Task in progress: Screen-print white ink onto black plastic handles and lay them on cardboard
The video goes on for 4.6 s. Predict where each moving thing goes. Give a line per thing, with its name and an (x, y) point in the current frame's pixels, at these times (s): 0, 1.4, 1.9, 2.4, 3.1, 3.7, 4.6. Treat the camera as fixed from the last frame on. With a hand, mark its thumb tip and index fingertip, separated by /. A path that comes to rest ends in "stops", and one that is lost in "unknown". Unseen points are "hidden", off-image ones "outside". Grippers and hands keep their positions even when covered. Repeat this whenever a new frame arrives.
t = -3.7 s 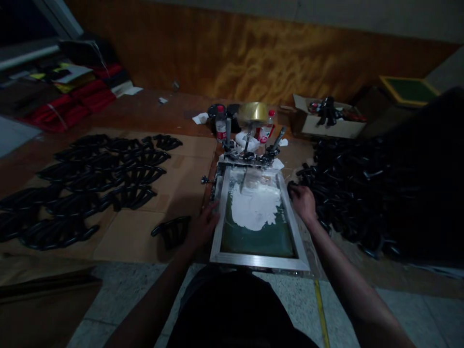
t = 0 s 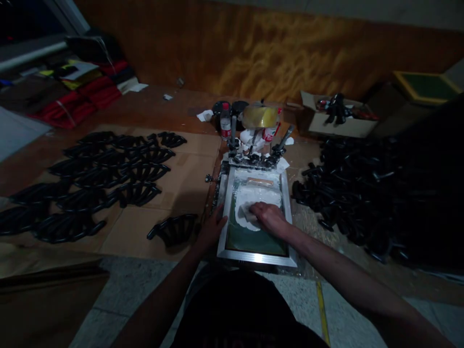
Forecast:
aluminium screen printing frame: (256, 214) (299, 178) stops
small squeegee: (250, 213) (262, 149) stops
black plastic handle: (191, 225) (191, 225) (191, 225) (191, 225) (178, 230) (144, 220) (147, 224)
black plastic handle: (182, 227) (182, 227) (182, 227) (182, 227) (164, 229) (133, 217) (137, 224)
black plastic handle: (174, 229) (174, 229) (174, 229) (174, 229) (155, 227) (123, 215) (127, 224)
black plastic handle: (162, 233) (162, 233) (162, 233) (162, 233) (149, 225) (115, 215) (118, 226)
black plastic handle: hidden (246, 212) (147, 245) (149, 240) (142, 226) (108, 218) (107, 228)
black plastic handle: hidden hidden (297, 194) (277, 197) (252, 213) stops
right hand: (258, 215)/(252, 214) (252, 219)/(251, 217) (295, 193)/(290, 189) (280, 203)/(270, 195) (203, 231)/(197, 235) (169, 245)/(167, 244) (274, 208)/(267, 206)

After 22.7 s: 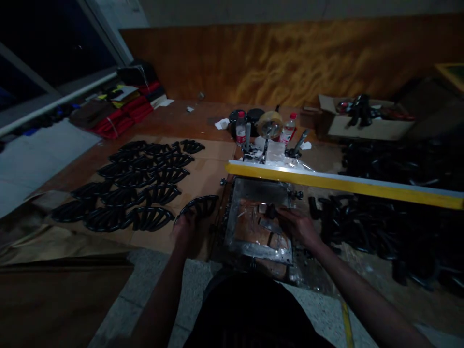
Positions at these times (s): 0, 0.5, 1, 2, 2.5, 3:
black plastic handle: (213, 203) (212, 202) (205, 185) (226, 146) (222, 146) (222, 146)
black plastic handle: (207, 204) (205, 202) (198, 183) (221, 144) stops
black plastic handle: (200, 205) (197, 203) (190, 182) (215, 142) stops
black plastic handle: (193, 207) (187, 206) (177, 180) (207, 141) stops
black plastic handle: (182, 214) (182, 215) (178, 189) (204, 144) stops
black plastic handle: (276, 214) (255, 218) (269, 217) (269, 217) (269, 217) hidden
left hand: (195, 216)/(190, 218) (213, 212)/(202, 206) (204, 197)/(198, 191) (223, 153)/(221, 150) (217, 160)/(216, 154) (213, 169)/(218, 169)
right hand: (287, 218)/(277, 210) (250, 220)/(247, 220) unknown

